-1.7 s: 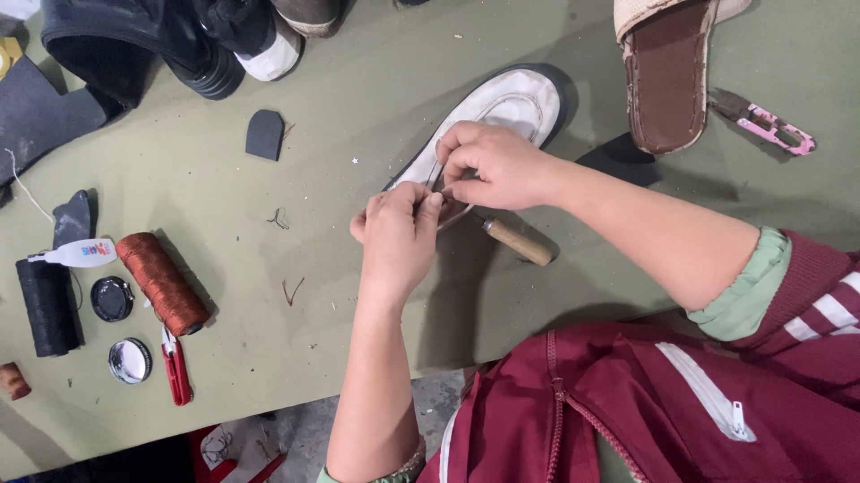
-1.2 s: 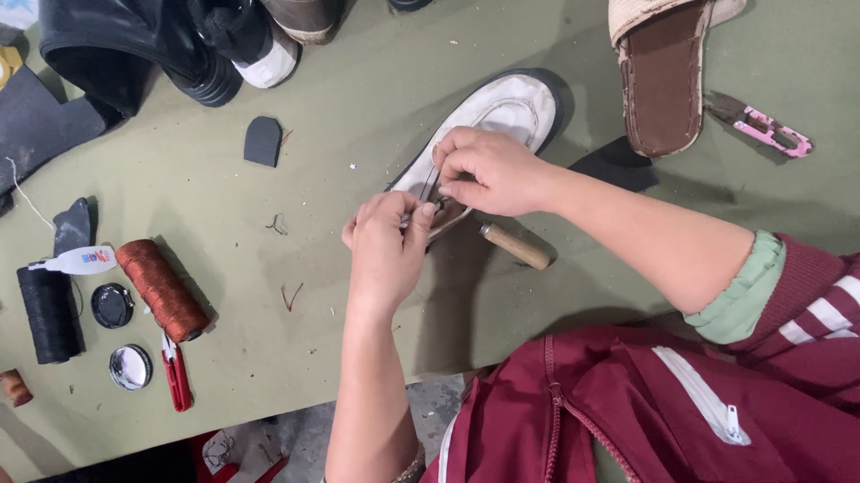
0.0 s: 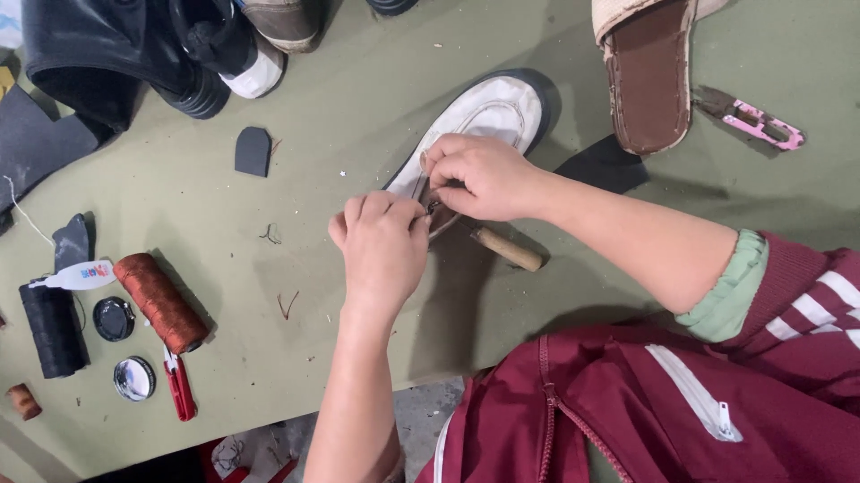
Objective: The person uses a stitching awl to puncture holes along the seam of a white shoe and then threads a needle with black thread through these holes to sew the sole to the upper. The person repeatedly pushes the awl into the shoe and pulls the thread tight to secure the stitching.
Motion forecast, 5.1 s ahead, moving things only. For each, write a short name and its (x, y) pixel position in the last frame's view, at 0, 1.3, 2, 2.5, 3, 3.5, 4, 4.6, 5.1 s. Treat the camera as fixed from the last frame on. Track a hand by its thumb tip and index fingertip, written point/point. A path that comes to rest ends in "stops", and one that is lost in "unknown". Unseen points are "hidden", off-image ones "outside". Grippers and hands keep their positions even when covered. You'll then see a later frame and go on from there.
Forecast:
wooden-handled stitching awl: (497, 243) (497, 243) (497, 243) (497, 243) (484, 230) (481, 227) (475, 219) stops
left hand: (420, 225)/(418, 220) (426, 220)/(421, 218) (426, 223)/(428, 208) (427, 225)/(429, 211) (412, 217)/(417, 214) (417, 223)/(419, 219) (420, 228)/(423, 221) (423, 225)/(426, 220) (435, 240)/(426, 213)
right hand: (439, 195)/(442, 194) (434, 191)/(443, 197) (437, 200)/(444, 200) (435, 203)/(443, 202) (483, 238)/(483, 218) (461, 233)/(477, 224) (472, 231)/(482, 227) (466, 223)/(478, 235) (471, 230)/(478, 239)

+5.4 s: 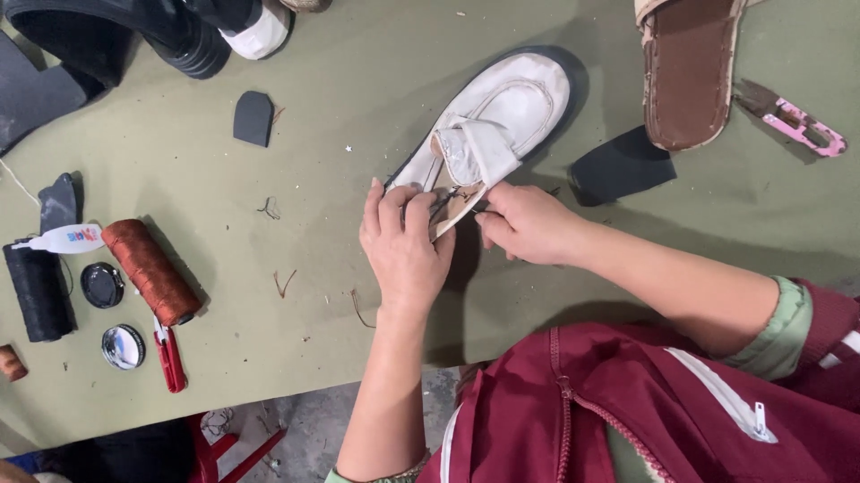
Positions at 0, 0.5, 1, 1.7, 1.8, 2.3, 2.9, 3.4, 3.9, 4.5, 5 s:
white loafer with black sole: (472, 144) (474, 143) (478, 138) (478, 143) (477, 143) (488, 138) stops
wooden-handled stitching awl: (486, 207) (511, 226) (533, 250) (538, 209) (536, 198) (646, 149) stops
black stitching thread: (457, 196) (449, 193) (454, 191) (474, 211) (474, 211) (487, 216) (500, 221) (498, 222) (503, 217) (504, 222) (488, 222)
left hand: (445, 221)/(431, 197) (443, 214)/(430, 194) (446, 210)/(435, 192) (437, 198)/(428, 195) (439, 199)/(429, 196) (447, 201)/(442, 195) (456, 202)/(454, 200) (459, 203)/(453, 203) (454, 201)/(452, 201) (449, 200)/(450, 201) (432, 194)/(436, 193)
right hand: (482, 217)/(484, 237) (492, 223)/(480, 218) (507, 236)/(489, 201) (523, 211)/(520, 204) (522, 202)/(523, 192) (525, 209)/(526, 201) (503, 217)/(507, 212) (498, 229)/(519, 210) (508, 218)/(511, 220) (499, 241)/(515, 208) (492, 227)/(493, 230)

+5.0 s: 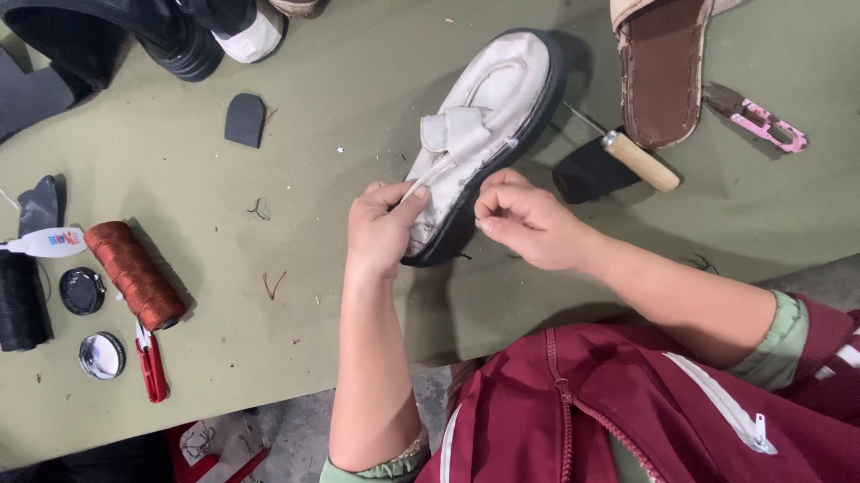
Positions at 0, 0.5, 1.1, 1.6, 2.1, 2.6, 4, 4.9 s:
white loafer with black sole: (476, 140) (469, 139) (448, 132) (446, 132) (442, 131) (450, 133) (418, 255) (423, 268)
black stitching thread: (477, 220) (479, 223) (488, 219) (509, 231) (521, 233) (540, 223) (445, 132) (445, 132)
left hand: (423, 194)/(426, 194) (427, 198)/(431, 200) (410, 194)/(415, 199) (400, 189)/(406, 194) (399, 188)/(404, 195) (408, 190)/(412, 207) (412, 257)/(422, 253) (427, 258)/(440, 264)
right hand: (482, 225)/(482, 229) (488, 225)/(488, 231) (511, 231)/(496, 235) (532, 243)/(523, 253) (577, 262)/(567, 274) (623, 252)/(607, 260) (499, 272)/(503, 197) (437, 220)/(416, 221)

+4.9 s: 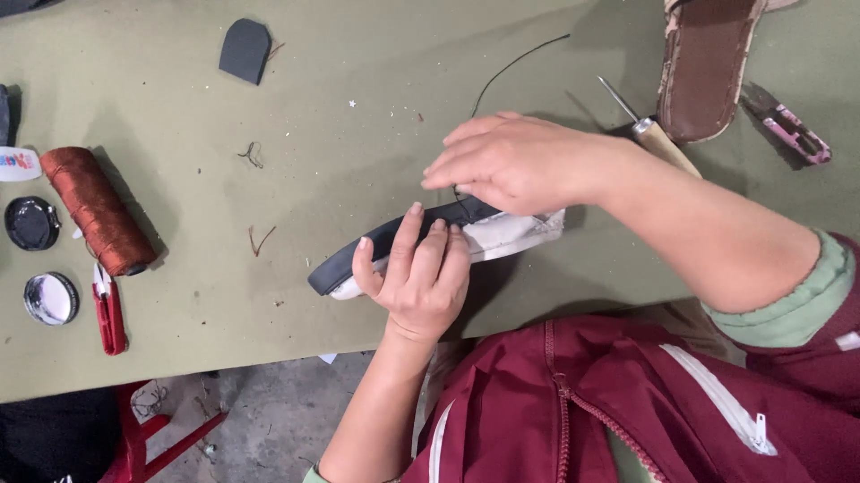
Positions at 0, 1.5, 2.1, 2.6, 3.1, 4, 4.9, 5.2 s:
white loafer with black sole: (441, 236) (437, 233) (433, 227) (438, 218) (436, 217) (435, 212) (429, 206) (429, 202)
black stitching thread: (494, 78) (534, 70) (531, 66) (454, 156) (435, 173) (459, 153) (463, 45) (463, 45)
left hand: (446, 226)/(458, 234) (449, 223)/(460, 226) (458, 217)/(470, 214) (457, 205)/(465, 215) (455, 211)/(465, 212) (459, 207)/(460, 210) (449, 193)/(455, 199) (448, 185)/(452, 196)
right hand: (460, 186)/(436, 186) (467, 207)/(485, 181) (446, 195)/(472, 176) (496, 127)/(485, 119) (417, 139)/(432, 149) (460, 135)/(501, 105) (548, 25)/(559, 7) (655, 174)/(668, 135)

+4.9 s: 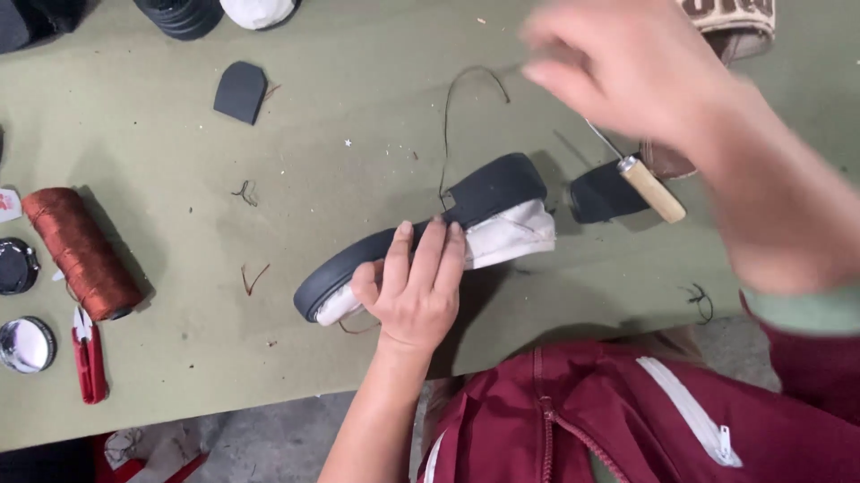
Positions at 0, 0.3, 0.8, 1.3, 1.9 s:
white loafer with black sole: (430, 241) (430, 238) (416, 216) stops
wooden-handled stitching awl: (638, 176) (636, 174) (607, 226) (498, 250) (489, 243)
left hand: (449, 228)/(455, 234) (448, 221)/(452, 231) (384, 201)/(395, 203) (392, 191)/(392, 193) (388, 200)/(394, 198)
right hand: (537, 68)/(546, 52) (640, 201)/(650, 164) (614, 251)/(603, 232) (509, 266)/(500, 236) (503, 257)/(488, 230)

